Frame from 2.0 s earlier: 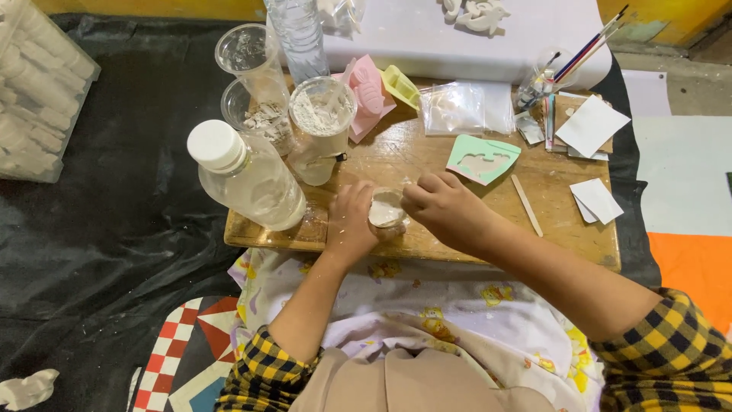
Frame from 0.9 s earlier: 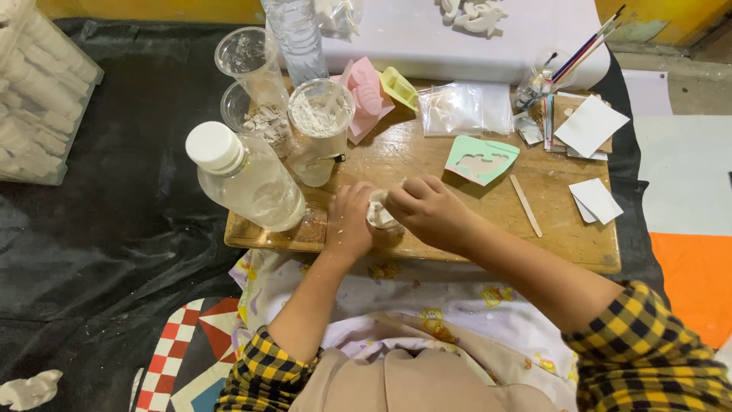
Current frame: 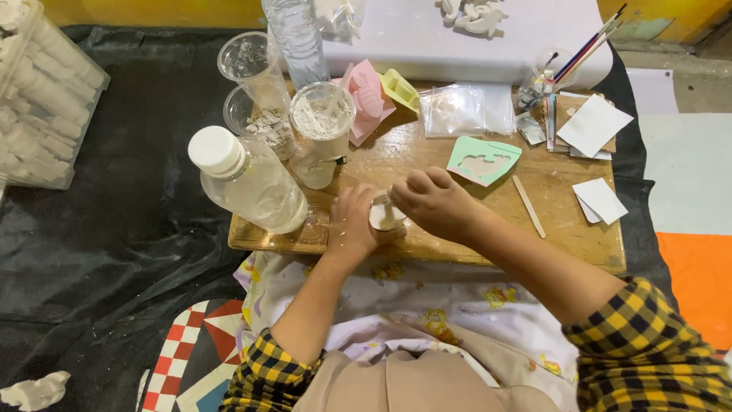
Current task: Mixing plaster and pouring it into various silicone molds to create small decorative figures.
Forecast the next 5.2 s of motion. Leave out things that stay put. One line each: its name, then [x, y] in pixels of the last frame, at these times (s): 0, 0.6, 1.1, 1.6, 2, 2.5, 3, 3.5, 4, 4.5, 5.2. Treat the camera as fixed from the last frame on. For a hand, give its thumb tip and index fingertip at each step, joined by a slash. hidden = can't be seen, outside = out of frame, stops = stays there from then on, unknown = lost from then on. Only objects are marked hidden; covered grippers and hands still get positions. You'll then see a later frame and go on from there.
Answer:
right hand: [404, 190]/[402, 195] [400, 193]/[398, 202] [409, 203]/[406, 213] [431, 192]/[419, 205] [405, 190]/[401, 203] [402, 207]/[403, 218] [425, 194]/[416, 211] [419, 192]/[412, 204] [407, 191]/[406, 200] [405, 196]/[405, 206] [410, 187]/[408, 200]

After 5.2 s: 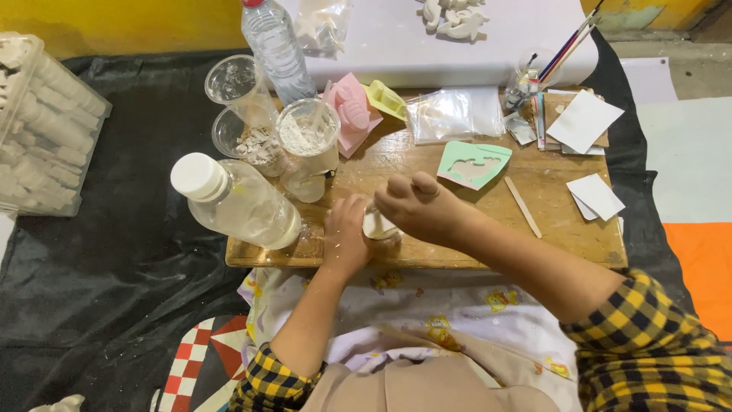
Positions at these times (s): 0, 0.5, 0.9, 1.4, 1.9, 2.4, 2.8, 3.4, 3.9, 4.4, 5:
thin stirring tool with dark tip: [376, 217] [371, 222] [377, 221] [383, 220] [389, 220] [391, 196] stops
small clear plastic spoon: [316, 119] [316, 119] [316, 119] [316, 119] [316, 119] [316, 119] [309, 112] [310, 110] [330, 105] [345, 99] [403, 194]
left hand: [383, 235]/[372, 210] [383, 233]/[372, 209] [388, 235]/[376, 210] [387, 234]/[375, 210] [376, 235]/[374, 209] [392, 249]/[368, 210] [388, 241]/[368, 209] [390, 235]/[369, 209] [388, 242]/[365, 211] [389, 239]/[369, 214] [386, 231]/[369, 211]
right hand: [399, 198]/[397, 211] [390, 204]/[393, 217] [394, 219]/[398, 226] [400, 212]/[401, 224] [407, 202]/[407, 215] [340, 121]/[343, 82] [314, 94]/[324, 109] [313, 93]/[321, 102] [350, 82]/[339, 100] [379, 77]/[360, 88] [433, 158]/[418, 177]

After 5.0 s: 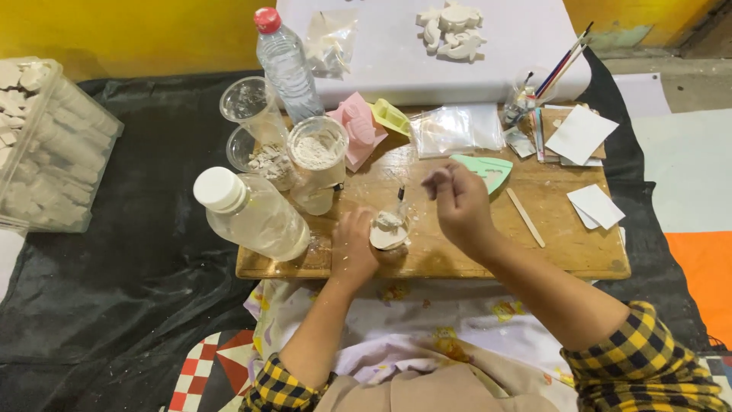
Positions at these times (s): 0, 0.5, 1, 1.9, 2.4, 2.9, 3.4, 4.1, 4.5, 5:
thin stirring tool with dark tip: [400, 204] [400, 204] [400, 204] [387, 228] [398, 227] [397, 232] [391, 230] [398, 233] [377, 233] [384, 230]
small clear plastic spoon: [409, 206] [411, 205] [322, 131] [323, 140] stops
right hand: [438, 171]/[424, 189] [434, 190]/[421, 194] [326, 117]/[330, 125] [400, 218]/[396, 213] [410, 222]/[406, 227] [415, 214]/[410, 223] [416, 201]/[403, 215] [438, 209]/[416, 221] [409, 211]/[393, 225] [406, 223]/[398, 238]

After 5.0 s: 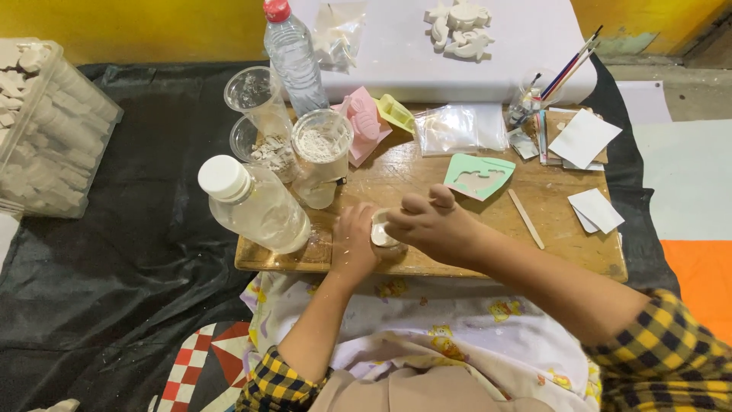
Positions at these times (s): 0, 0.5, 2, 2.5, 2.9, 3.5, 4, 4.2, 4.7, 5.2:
left hand: [401, 248]/[382, 219] [399, 247]/[381, 219] [389, 240]/[382, 218] [394, 242]/[380, 217] [375, 238]/[381, 219] [404, 248]/[382, 219] [402, 246]/[381, 219] [395, 243]/[377, 220] [386, 246]/[378, 221] [408, 250]/[380, 222]
right hand: [410, 219]/[401, 233] [423, 213]/[415, 231] [423, 203]/[405, 214] [422, 210]/[402, 223] [408, 224]/[402, 235] [411, 215]/[403, 226] [411, 222]/[405, 234] [422, 207]/[402, 223] [402, 218]/[391, 227] [410, 212]/[401, 227]

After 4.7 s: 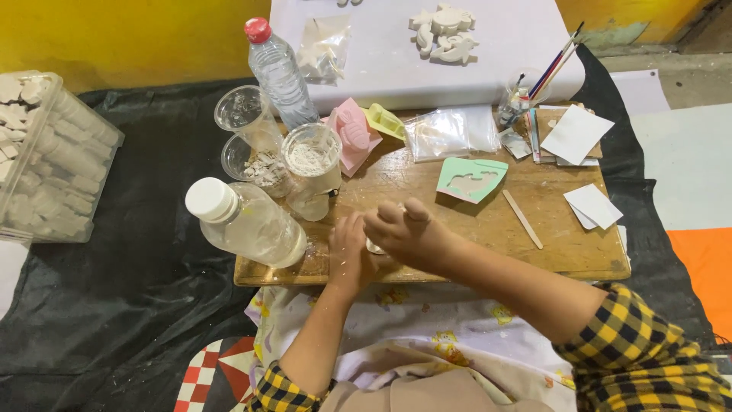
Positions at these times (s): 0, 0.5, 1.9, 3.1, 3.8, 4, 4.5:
thin stirring tool with dark tip: [375, 235] [374, 235] [386, 207] stops
small clear plastic spoon: [319, 147] [319, 147] [322, 134] [365, 117] [396, 236] [394, 181] [315, 138]
left hand: [381, 254]/[372, 229] [403, 256]/[373, 229] [400, 253]/[369, 228] [382, 247]/[371, 230] [404, 257]/[372, 226] stops
right hand: [393, 225]/[382, 235] [401, 218]/[393, 234] [327, 111]/[323, 122] [398, 97]/[381, 103] [411, 229]/[404, 241] [417, 167]/[401, 173] [321, 128]/[317, 131]

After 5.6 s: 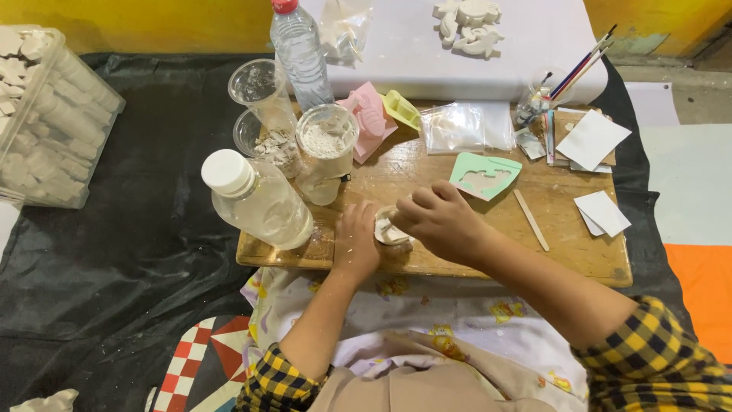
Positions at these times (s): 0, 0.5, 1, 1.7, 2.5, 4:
thin stirring tool with dark tip: [392, 220] [389, 226] [396, 225] [384, 220] [409, 221] [392, 224]
left hand: [383, 232]/[380, 218] [380, 228]/[380, 217] [397, 244]/[383, 217] [384, 230]/[379, 218] [414, 247]/[384, 218] [403, 242]/[382, 219]
right hand: [408, 215]/[404, 219] [416, 221]/[405, 230] [418, 221]/[408, 228] [412, 201]/[406, 216] [446, 195]/[429, 209] [431, 205]/[408, 214]

